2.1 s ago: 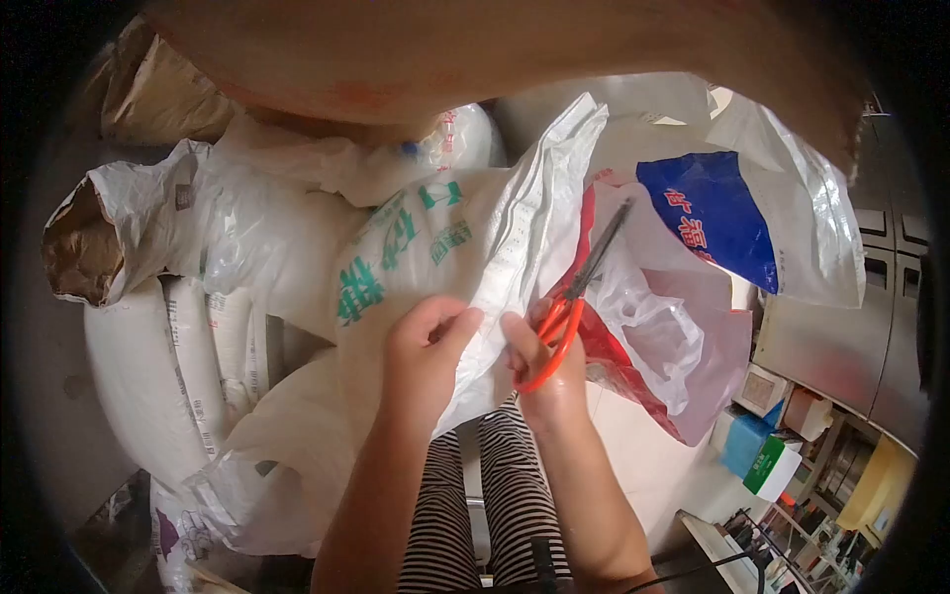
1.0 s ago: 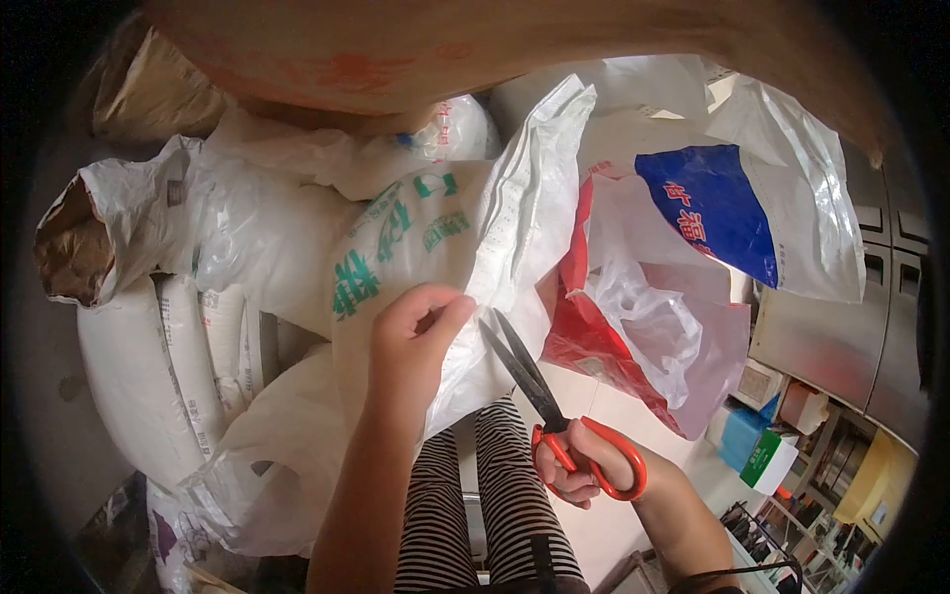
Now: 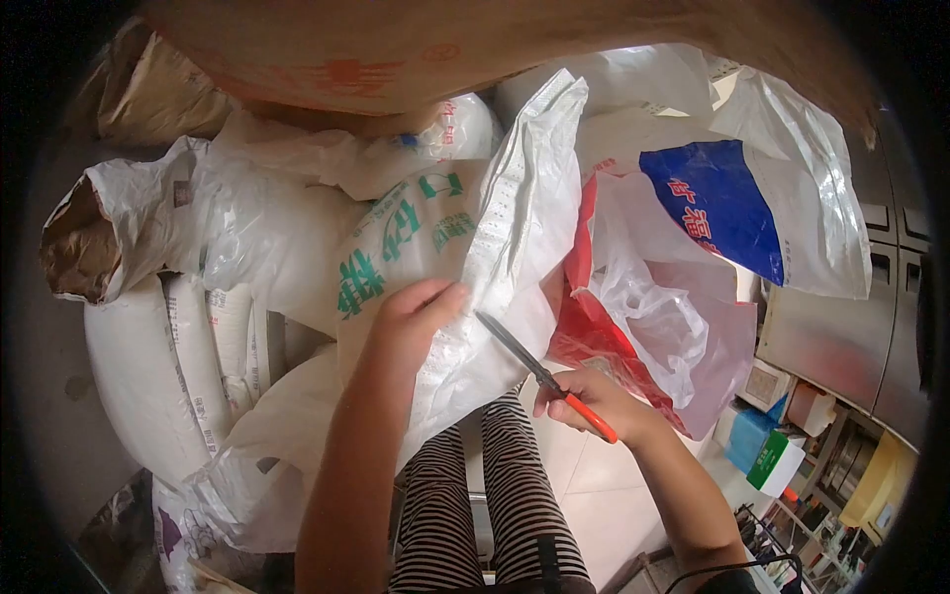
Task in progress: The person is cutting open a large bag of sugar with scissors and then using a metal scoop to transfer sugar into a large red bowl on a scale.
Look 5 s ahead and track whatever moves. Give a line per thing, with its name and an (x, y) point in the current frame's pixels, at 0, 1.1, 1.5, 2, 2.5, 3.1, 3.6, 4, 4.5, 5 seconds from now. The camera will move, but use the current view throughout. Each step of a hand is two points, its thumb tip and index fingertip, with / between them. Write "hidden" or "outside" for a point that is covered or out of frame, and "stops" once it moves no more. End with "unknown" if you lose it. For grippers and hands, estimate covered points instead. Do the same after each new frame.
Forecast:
red-handled scissors: (551, 382) (562, 412) (557, 412) (534, 385) (519, 383) (511, 383) (521, 382) (530, 396) (541, 397) (520, 386)
right hand: (545, 411)/(546, 416) (565, 422)/(558, 467) (564, 412)/(559, 469) (529, 411)/(528, 429) (522, 401)/(505, 423) (504, 405)/(494, 407) (508, 410)/(512, 417) (531, 415)/(517, 433) (544, 411)/(535, 447) (511, 413)/(507, 423)

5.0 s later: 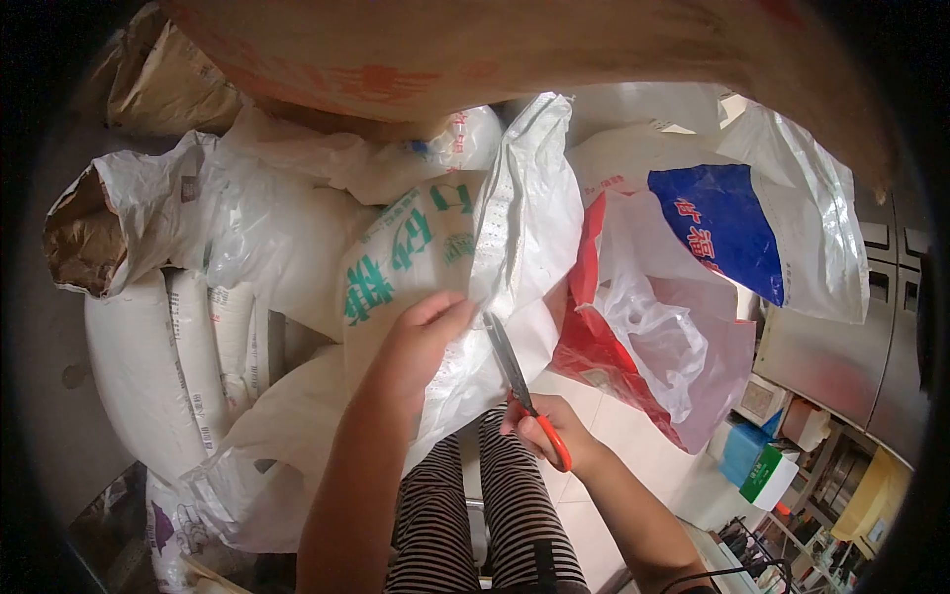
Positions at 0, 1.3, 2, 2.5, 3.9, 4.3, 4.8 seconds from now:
red-handled scissors: (524, 398) (545, 337) (640, 331) (524, 350) (631, 331) (550, 315) (589, 322)
white sugar sack with green lettering: (456, 282) (435, 300) (416, 304) (420, 298) (436, 296) (442, 296) (451, 292)
left hand: (468, 302)/(472, 301) (465, 339)/(464, 334) (453, 349)/(447, 341) (467, 353)/(467, 339) (450, 342)/(446, 337) (475, 333)/(467, 330) (485, 340)/(478, 339)
right hand: (515, 424)/(510, 433) (508, 374)/(539, 376) (575, 345)/(601, 345) (504, 362)/(517, 339) (577, 336)/(601, 328) (506, 337)/(527, 320) (519, 338)/(553, 338)

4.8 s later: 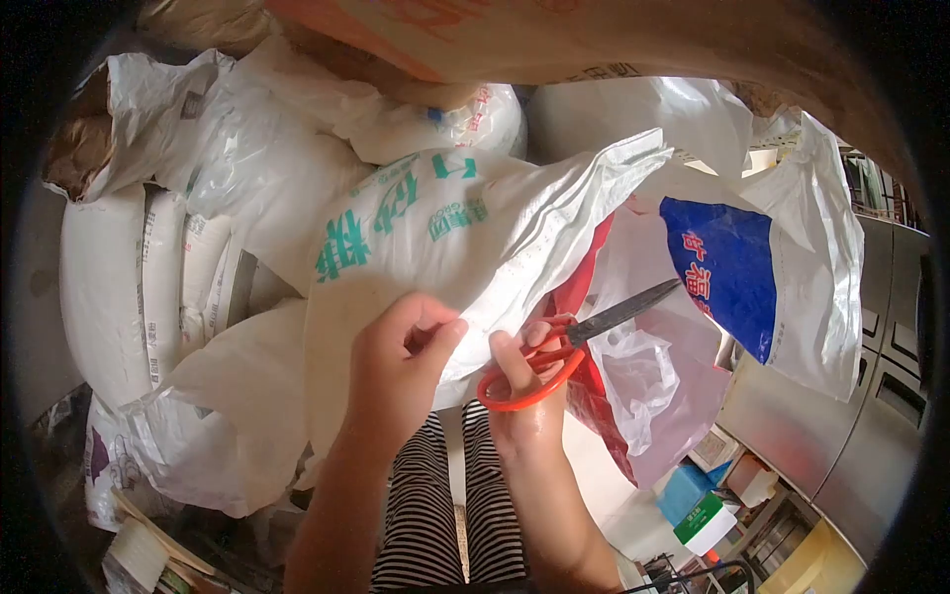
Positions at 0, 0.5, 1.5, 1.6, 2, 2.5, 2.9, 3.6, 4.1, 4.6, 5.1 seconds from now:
red-handled scissors: (574, 334) (581, 332) (600, 356) (599, 357) (546, 339) (590, 335) (595, 340) (587, 332) (598, 339) (591, 335) (606, 325)
white sugar sack with green lettering: (433, 267) (443, 267) (436, 281) (436, 285) (437, 284) (440, 284) (440, 280) (448, 288) (457, 292) (472, 301) (497, 301)
left hand: (458, 328)/(451, 326) (467, 337)/(473, 327) (480, 379)/(480, 353) (486, 390)/(486, 362) (473, 383)/(476, 360) (485, 386)/(486, 351) (490, 354)/(496, 322) (482, 343)/(482, 337) (481, 380)/(471, 358) (445, 362)/(438, 349) (453, 352)/(448, 337)
right hand: (496, 334)/(532, 343) (495, 338)/(532, 337) (522, 355)/(537, 351) (520, 354)/(538, 347) (517, 355)/(537, 335) (525, 349)/(547, 344) (530, 353)/(560, 331) (527, 352)/(554, 356) (541, 360)/(562, 360) (524, 367)/(540, 358) (531, 356)/(555, 350)

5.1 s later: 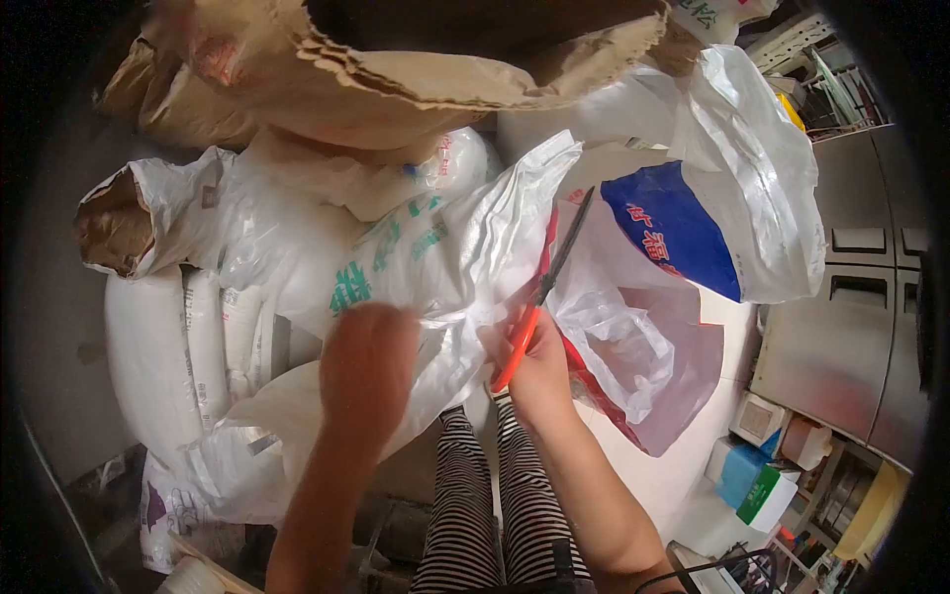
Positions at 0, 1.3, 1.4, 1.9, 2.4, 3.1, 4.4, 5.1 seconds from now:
red-handled scissors: (540, 296) (536, 310) (541, 314) (551, 326) (522, 310) (504, 398) (502, 383) (527, 386)
white sugar sack with green lettering: (441, 293) (415, 317) (412, 319) (420, 312) (454, 282) stops
left hand: (413, 332)/(406, 320) (445, 392)/(436, 382) (446, 404)/(437, 396) (440, 313)/(433, 296) (452, 288)/(442, 277) (443, 301)/(435, 292) (427, 302)/(424, 291) (429, 303)/(425, 293)
right hand: (483, 332)/(504, 325) (496, 351)/(507, 344) (500, 350)/(513, 349) (504, 359)/(522, 365) (501, 315)/(476, 319) (520, 409)/(488, 459) (508, 389)/(486, 433) (536, 381)/(523, 447)

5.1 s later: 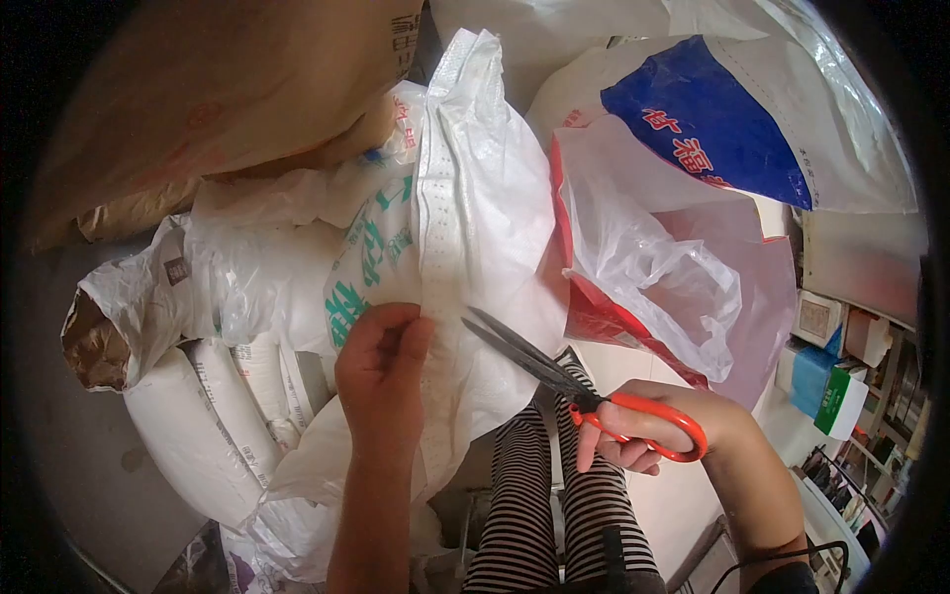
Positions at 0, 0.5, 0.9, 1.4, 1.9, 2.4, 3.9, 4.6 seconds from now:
red-handled scissors: (585, 399) (562, 377) (570, 352) (576, 262) (551, 252) (603, 401) (586, 391) (539, 371)
white sugar sack with green lettering: (445, 275) (447, 269) (442, 257) (453, 247) (449, 262) (446, 275) (435, 280) (429, 287)
left hand: (422, 323)/(413, 310) (433, 319)/(430, 304) (423, 300)/(418, 296) (447, 306)/(445, 301) (461, 302)/(467, 294) (513, 337)/(491, 310) (458, 326)/(462, 315) (462, 334)/(468, 328)
right hand: (597, 402)/(595, 471) (574, 384)/(566, 449) (586, 363)/(587, 426) (492, 297)/(528, 295) (501, 305)/(504, 274) (640, 390)/(594, 471) (614, 370)/(600, 461) (579, 356)/(527, 445)

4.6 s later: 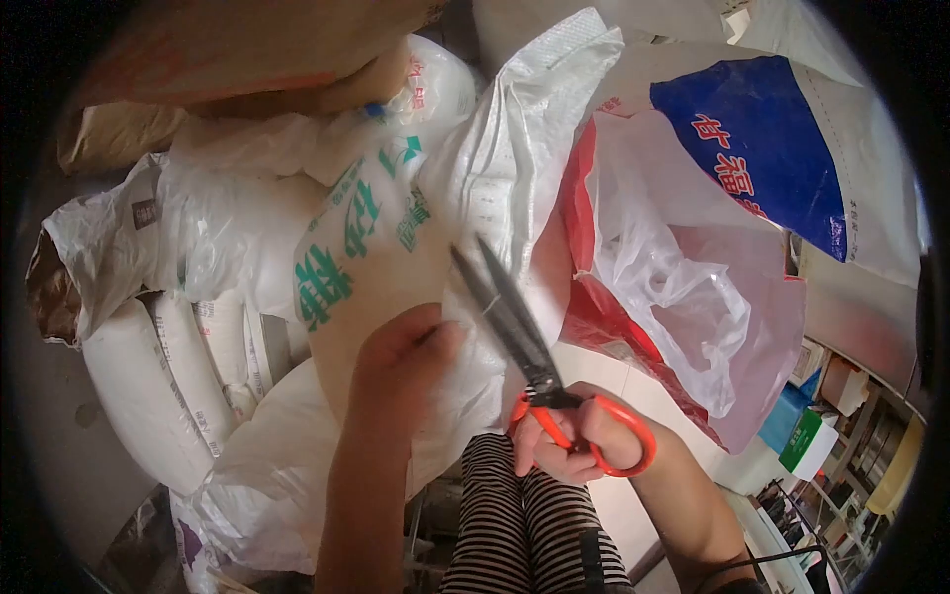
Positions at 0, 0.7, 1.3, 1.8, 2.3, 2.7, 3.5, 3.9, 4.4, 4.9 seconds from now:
red-handled scissors: (549, 392) (570, 443) (632, 385) (610, 289) (574, 419) (582, 418) (597, 398) (561, 377) (534, 359) (579, 423)
white sugar sack with green lettering: (423, 267) (417, 267) (418, 262) (443, 249) (430, 243) (430, 248) (434, 244) (428, 239) (423, 247) (412, 251)
left hand: (456, 331)/(463, 323) (456, 332)/(460, 327) (450, 339)/(444, 328) (478, 269)/(450, 289) (457, 253)/(430, 292) (456, 257)/(439, 286) (455, 254)/(435, 285) (441, 239)/(442, 271) (469, 262)/(471, 290) (444, 265)/(422, 304)
right hand: (606, 384)/(519, 473) (616, 417)/(560, 530) (630, 429)/(596, 464) (502, 309)/(545, 330) (620, 427)/(532, 477) (627, 405)/(552, 503) (639, 377)/(572, 490) (613, 374)/(540, 457) (585, 364)/(522, 442) (618, 408)/(570, 504)

